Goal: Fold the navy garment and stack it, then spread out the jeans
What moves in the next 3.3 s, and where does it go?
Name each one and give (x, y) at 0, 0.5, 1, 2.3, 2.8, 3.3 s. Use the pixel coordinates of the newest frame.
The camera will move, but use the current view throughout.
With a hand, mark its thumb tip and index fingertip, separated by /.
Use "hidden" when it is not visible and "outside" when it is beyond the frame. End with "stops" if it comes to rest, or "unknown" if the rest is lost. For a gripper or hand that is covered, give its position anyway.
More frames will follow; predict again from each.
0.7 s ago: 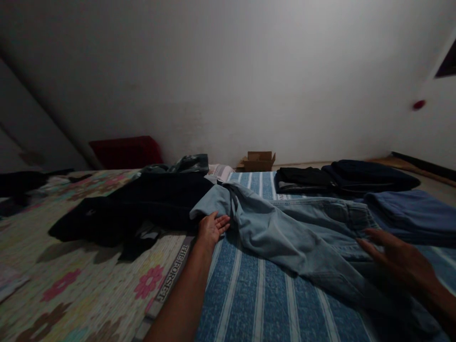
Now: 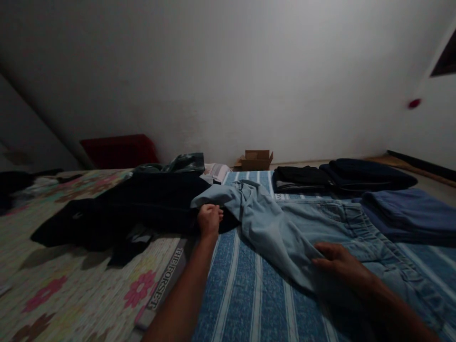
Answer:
light blue jeans: (296, 239) (294, 244) (291, 248) (287, 250) (285, 252) (289, 261)
left hand: (217, 202)/(219, 202) (242, 219)/(242, 216) (231, 227)/(231, 226) (224, 228)/(225, 219) unknown
right hand: (311, 265)/(308, 264) (319, 309)/(320, 312) (304, 312)/(291, 300) (301, 333)/(301, 333) (302, 333)/(300, 335) (306, 339)/(304, 340)

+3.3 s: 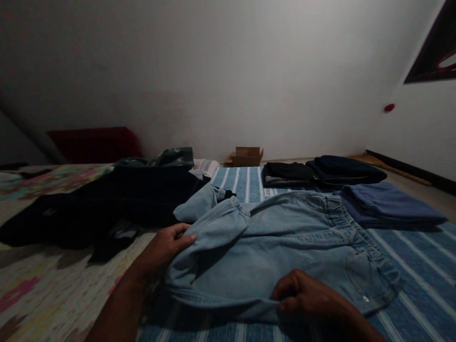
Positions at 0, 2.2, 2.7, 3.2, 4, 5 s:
light blue jeans: (274, 249) (265, 243) (273, 244) (274, 241) (271, 238) (273, 232)
left hand: (201, 235)/(199, 232) (242, 230)/(236, 208) (255, 223)/(250, 196) (259, 221)/(260, 200) (261, 208)/(256, 203) (260, 212)/(261, 195)
right hand: (288, 316)/(287, 318) (349, 230)/(359, 237) (359, 238)/(362, 241) unknown

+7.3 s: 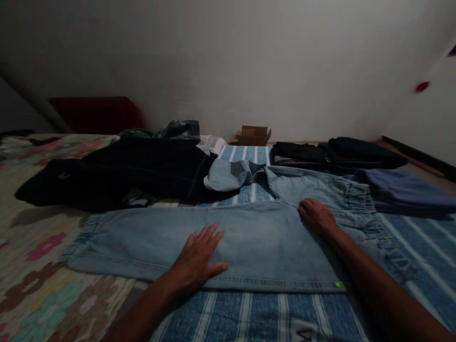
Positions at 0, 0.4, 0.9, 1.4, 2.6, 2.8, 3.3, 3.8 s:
light blue jeans: (274, 217) (272, 211) (270, 208) (270, 209) (275, 211) stops
left hand: (221, 259)/(220, 232) (228, 259)/(226, 231) (299, 246)/(292, 220) (316, 250)/(305, 221) (316, 241)/(309, 217) (306, 228)/(303, 214) (302, 230)/(297, 212) (296, 231)/(283, 209)
right hand: (301, 208)/(301, 209) (362, 212)/(367, 211) (368, 218)/(376, 231) (381, 220)/(388, 228) (311, 241)/(309, 225) (309, 246)/(311, 226) stops

